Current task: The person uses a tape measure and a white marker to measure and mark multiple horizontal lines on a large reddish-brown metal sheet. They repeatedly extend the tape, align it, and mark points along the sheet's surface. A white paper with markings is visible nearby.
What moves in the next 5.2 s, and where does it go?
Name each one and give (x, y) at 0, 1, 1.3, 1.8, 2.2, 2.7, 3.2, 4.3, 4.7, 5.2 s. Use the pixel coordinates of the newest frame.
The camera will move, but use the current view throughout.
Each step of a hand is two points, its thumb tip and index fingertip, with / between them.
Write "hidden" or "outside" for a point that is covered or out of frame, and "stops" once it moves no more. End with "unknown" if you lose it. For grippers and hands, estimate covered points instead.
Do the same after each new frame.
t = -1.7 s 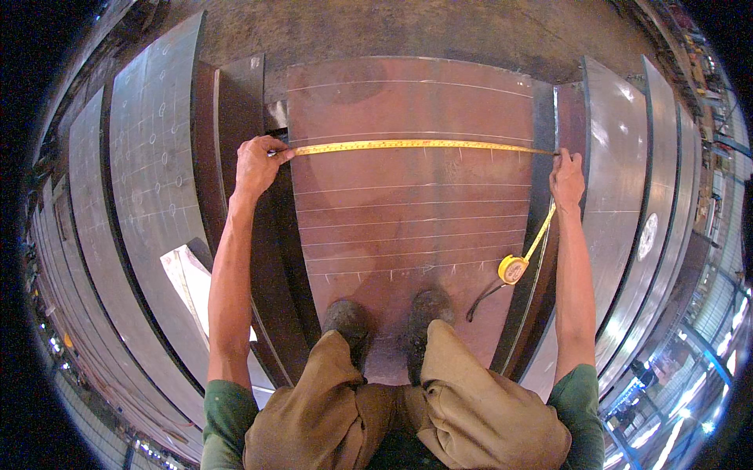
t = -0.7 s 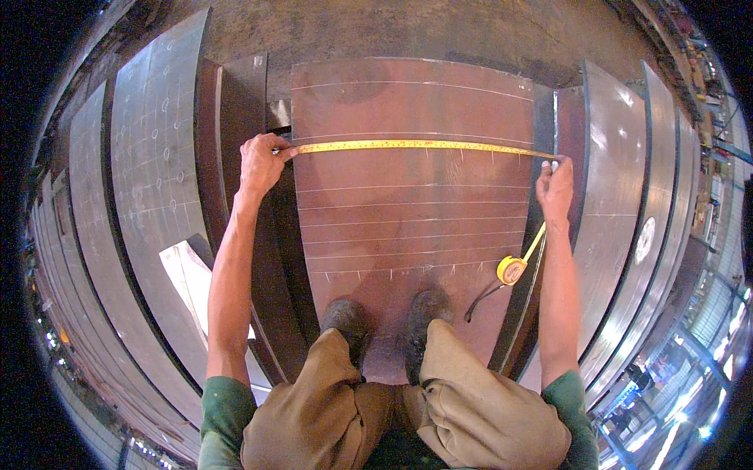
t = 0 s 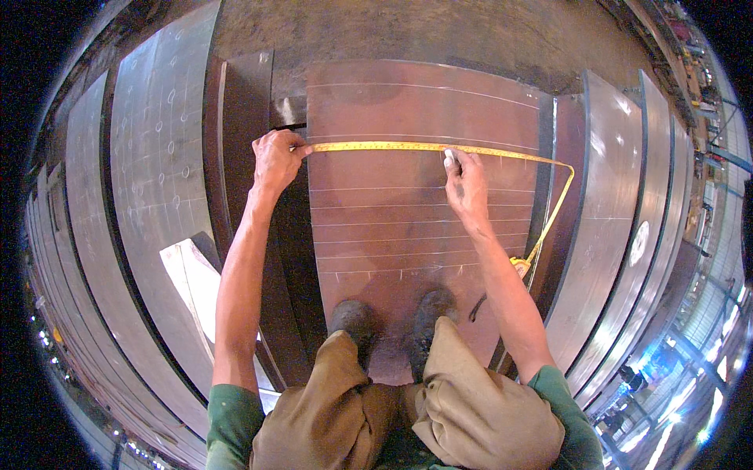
white chalk marker: (449, 157) (538, 232) (507, 235) (533, 255) (411, 214) (471, 170) (476, 147) (482, 142) (447, 155) (444, 156)
right hand: (449, 162)/(450, 153) (538, 217)/(535, 209) (509, 221)/(505, 213) (536, 258)/(537, 249) (409, 219)/(410, 213) (459, 167)/(463, 162) (472, 146)/(476, 139) (474, 148)/(477, 139) (445, 157)/(450, 152) (445, 158)/(450, 155)

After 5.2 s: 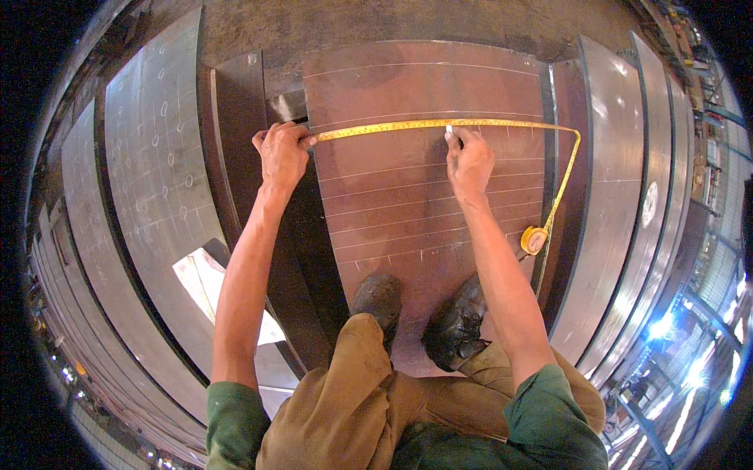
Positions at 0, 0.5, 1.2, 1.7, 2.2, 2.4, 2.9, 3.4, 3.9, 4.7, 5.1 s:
white chalk marker: (449, 132) (447, 130) (447, 131) (446, 131) (439, 131) (437, 131) (433, 131) (432, 131) (431, 130) stops
right hand: (451, 134)/(456, 130) (447, 132)/(451, 128) (450, 134)/(454, 132) (447, 133)/(451, 129) (439, 135)/(443, 131) (437, 135)/(440, 131) (433, 135)/(436, 132) (431, 134)/(435, 131) stops

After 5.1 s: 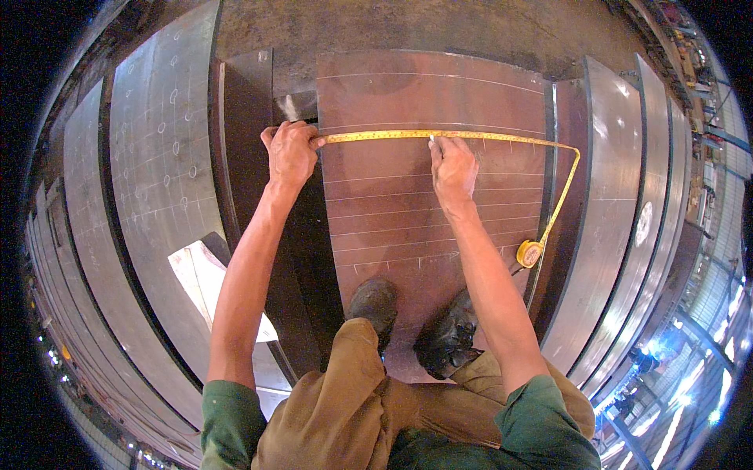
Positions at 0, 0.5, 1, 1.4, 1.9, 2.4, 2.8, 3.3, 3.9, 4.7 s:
white chalk marker: (432, 140) (429, 140) (428, 139) (488, 135) (497, 130) (507, 132) (509, 132) (505, 131) (511, 131) (418, 141)
left hand: (323, 141)/(314, 135) (323, 140)/(316, 135) (322, 141)/(316, 133) (323, 141)/(315, 134) (319, 139)/(314, 134) (330, 144)/(324, 136) (331, 143)/(326, 134) (330, 142)/(321, 134) (331, 143)/(325, 132) (333, 140)/(329, 131)
right hand: (433, 144)/(438, 140) (428, 143)/(434, 141) (431, 142)/(436, 142) (476, 135)/(487, 129) (494, 134)/(497, 124) (506, 134)/(508, 128) (508, 134)/(509, 128) (506, 134)/(507, 129) (509, 134)/(511, 128) (419, 145)/(422, 141)

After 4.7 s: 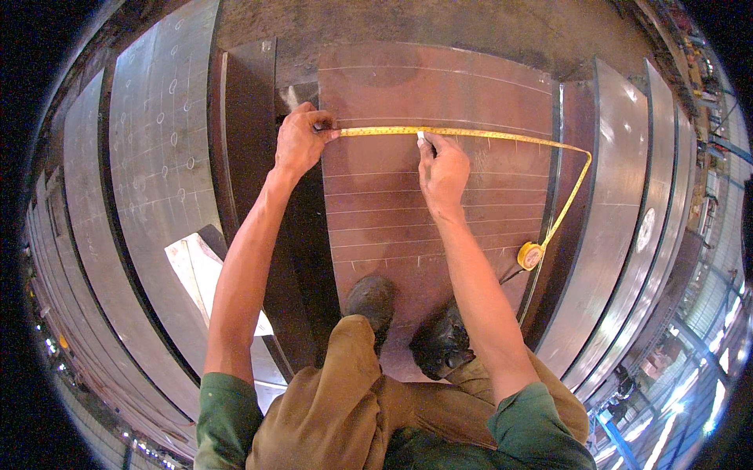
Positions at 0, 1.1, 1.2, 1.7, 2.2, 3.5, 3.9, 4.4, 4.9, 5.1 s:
white chalk marker: (421, 137) hidden hidden (376, 151) (366, 139) (395, 146) (395, 157) (399, 169) (420, 166) (432, 163)
right hand: (423, 142)/(425, 137) (417, 142)/(422, 145) (418, 161)/(425, 163) (376, 155)/(380, 152) (366, 144)/(370, 139) (396, 151)/(401, 147) (394, 161)/(399, 157) (399, 173)/(404, 169) (421, 169)/(425, 164) (433, 166)/(438, 161)

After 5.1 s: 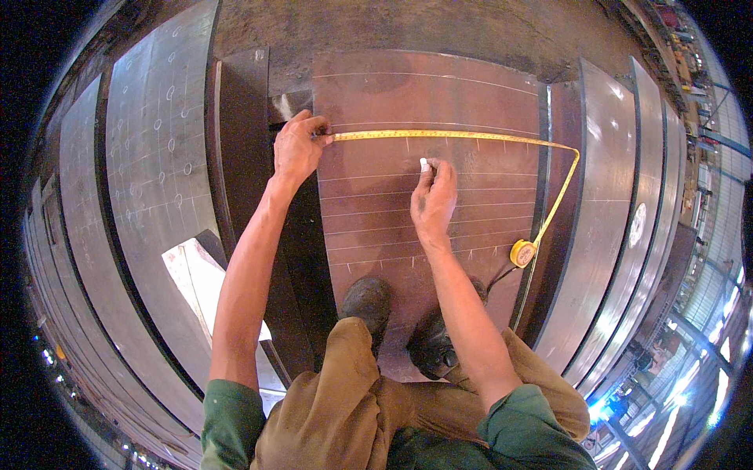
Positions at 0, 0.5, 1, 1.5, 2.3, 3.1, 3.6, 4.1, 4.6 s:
white chalk marker: (425, 166) (469, 151) (428, 142) (424, 138) (423, 141) (434, 148) (438, 144) (377, 140) (344, 144)
right hand: (426, 168)/(431, 163) (454, 147)/(463, 143) (410, 141)/(422, 144) (409, 139)/(423, 143) (411, 139)/(425, 143) (415, 146)/(428, 151) (417, 142)/(430, 147) (374, 144)/(378, 139) (348, 146)/(350, 141)

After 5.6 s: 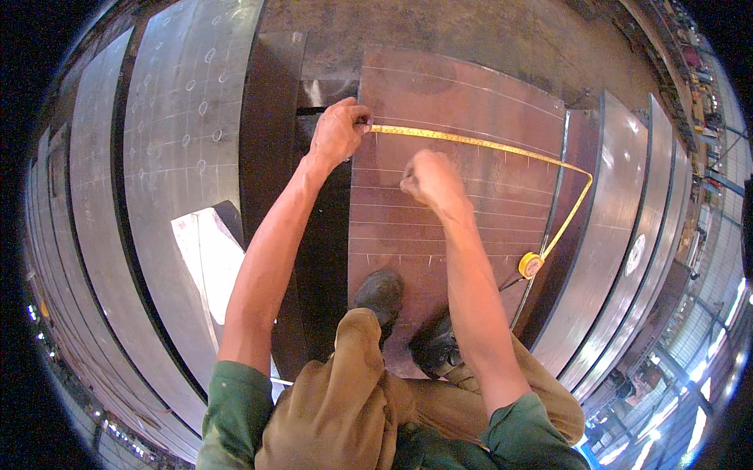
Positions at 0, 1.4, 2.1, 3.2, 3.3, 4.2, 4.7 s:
yellow tape measure: (480, 142) (476, 142) (477, 143) (464, 138) stops
white chalk marker: hidden (422, 142) (438, 137) (380, 139) (381, 139) (423, 259) (482, 138)
right hand: (406, 182)/(411, 177) (423, 146)/(428, 144) (437, 140)/(442, 140) (382, 149)/(386, 141) (382, 148)/(386, 140) (411, 243)/(413, 235) (465, 138)/(475, 129)

